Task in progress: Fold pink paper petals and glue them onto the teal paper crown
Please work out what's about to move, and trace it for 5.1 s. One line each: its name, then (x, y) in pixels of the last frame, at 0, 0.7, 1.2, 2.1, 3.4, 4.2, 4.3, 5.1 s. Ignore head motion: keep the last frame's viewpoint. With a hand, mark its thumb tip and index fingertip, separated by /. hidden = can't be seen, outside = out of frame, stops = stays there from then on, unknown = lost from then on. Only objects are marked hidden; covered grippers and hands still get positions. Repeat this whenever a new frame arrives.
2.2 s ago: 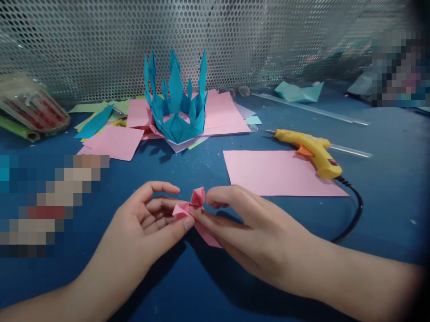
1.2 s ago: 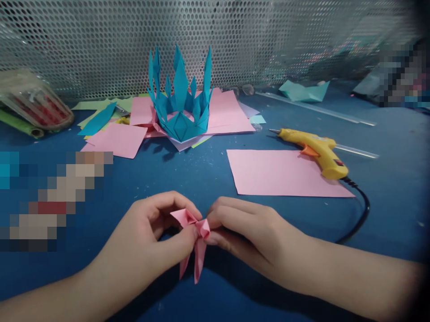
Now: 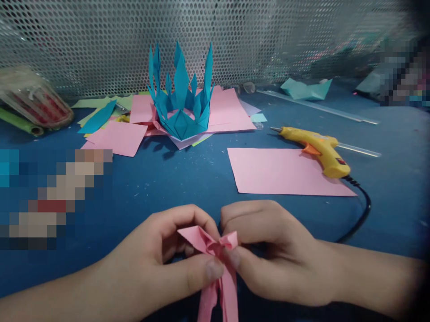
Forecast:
left hand: (253, 273)/(244, 257) (245, 233)/(229, 252) (227, 213)/(217, 239) (238, 223)/(212, 245) (240, 229)/(239, 227) (233, 215)/(232, 223) (233, 215)/(234, 219) (237, 233)/(223, 244)
right hand: (245, 250)/(290, 276) (227, 242)/(262, 259) (223, 242)/(246, 266) (228, 233)/(268, 257) (222, 225)/(238, 227) (223, 220)/(231, 224) (222, 224)/(232, 226) (235, 232)/(233, 236)

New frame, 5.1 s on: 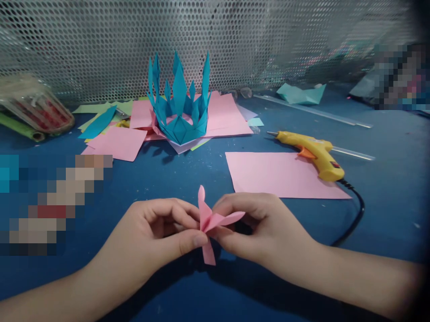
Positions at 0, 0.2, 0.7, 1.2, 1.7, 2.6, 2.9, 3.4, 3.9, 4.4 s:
yellow hot glue gun: (312, 148) (312, 148) (312, 148) (302, 142) (309, 136) (256, 171) (257, 172) (269, 160) (271, 159) (271, 174)
left hand: (235, 237)/(222, 248) (235, 239)/(220, 246) (227, 218)/(208, 226) (221, 212)/(195, 226) (212, 197)/(195, 208) (224, 200)/(206, 210) (225, 200)/(208, 209) (227, 200)/(209, 210) (226, 202)/(208, 212) (222, 200)/(204, 209)
right hand: (234, 236)/(232, 240) (237, 238)/(235, 243) (245, 194)/(251, 180) (303, 149)/(333, 147) (334, 142)/(339, 140) (282, 183)/(298, 187) (281, 184)/(304, 194) (289, 171)/(309, 184) (289, 170)/(310, 185) (293, 180)/(296, 194)

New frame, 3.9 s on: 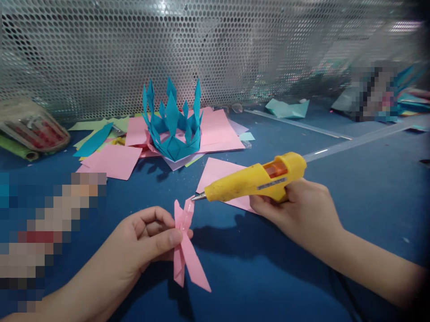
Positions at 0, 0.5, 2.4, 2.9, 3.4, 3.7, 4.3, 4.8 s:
yellow hot glue gun: (263, 179) (263, 196) (273, 201) (271, 206) (276, 196) (270, 208) (281, 202) (281, 192)
right hand: (281, 191)/(301, 206) (285, 202)/(289, 216) (279, 195)/(283, 200) (274, 203)/(279, 203) (277, 192)/(280, 193) (273, 199)/(275, 199) (277, 195)/(282, 196) (280, 190)/(290, 200)

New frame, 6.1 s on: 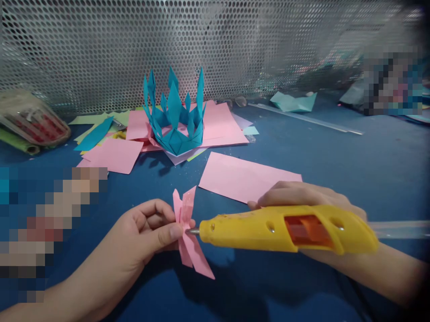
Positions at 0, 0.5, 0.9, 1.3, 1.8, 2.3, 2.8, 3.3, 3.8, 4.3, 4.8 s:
yellow hot glue gun: (292, 230) (273, 224) (269, 151) (290, 142) (290, 150) stops
left hand: (221, 222)/(201, 227) (213, 212)/(197, 217) (204, 206)/(193, 205) (214, 214)/(199, 222) (214, 219)/(203, 219) (219, 224)/(206, 225) (220, 248)/(210, 231) (206, 228)/(207, 225) (195, 233)/(203, 246) (188, 251)/(206, 251) (197, 248)/(192, 274)
right hand: (282, 213)/(282, 212) (281, 208)/(288, 213) (286, 167)/(312, 165) (304, 155)/(332, 146) (220, 254)/(223, 251) (221, 251)/(218, 246) (221, 259)/(225, 256) (217, 269)/(223, 253) (218, 266)/(220, 256) (219, 283)/(224, 262) (216, 276)/(229, 260)

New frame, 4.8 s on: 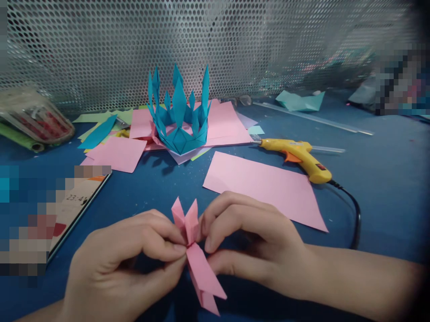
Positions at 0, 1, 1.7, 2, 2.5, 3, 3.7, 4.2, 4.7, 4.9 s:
left hand: (203, 249)/(199, 277) (204, 239)/(194, 247) (207, 242)/(212, 232) (212, 247)/(219, 226) (215, 246)/(217, 227) (212, 249)/(217, 239) (215, 251)/(222, 236) (212, 244)/(224, 235) (213, 246)/(220, 222) (214, 246)/(222, 224)
right hand: (225, 282)/(238, 264) (224, 259)/(239, 237) (222, 253)/(231, 243) (223, 240)/(234, 230) (222, 232)/(222, 232) (219, 246)/(222, 244) (219, 250)/(222, 244) (224, 242)/(222, 242) (222, 228)/(222, 230) (222, 230)/(224, 232)

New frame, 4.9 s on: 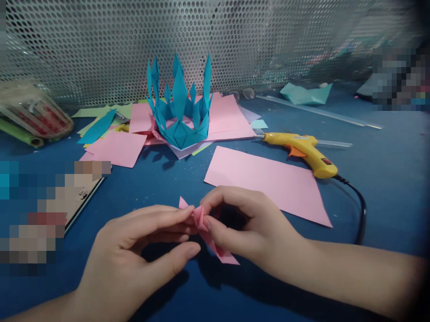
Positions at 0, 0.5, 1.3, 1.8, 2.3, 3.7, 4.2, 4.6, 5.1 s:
left hand: (215, 241)/(223, 218) (216, 243)/(233, 233) (216, 238)/(232, 240) (213, 234)/(225, 242) (216, 238)/(229, 228) (203, 232)/(220, 200) (209, 232)/(222, 241) (219, 246)/(206, 238) (215, 227)/(218, 208)
right hand: (223, 224)/(225, 226) (233, 235)/(232, 233) (232, 240)/(225, 239) (225, 233)/(221, 237) (221, 234)/(222, 234) (224, 234)/(216, 240) (220, 209)/(213, 197) (223, 224)/(229, 217) (236, 228)/(230, 233)

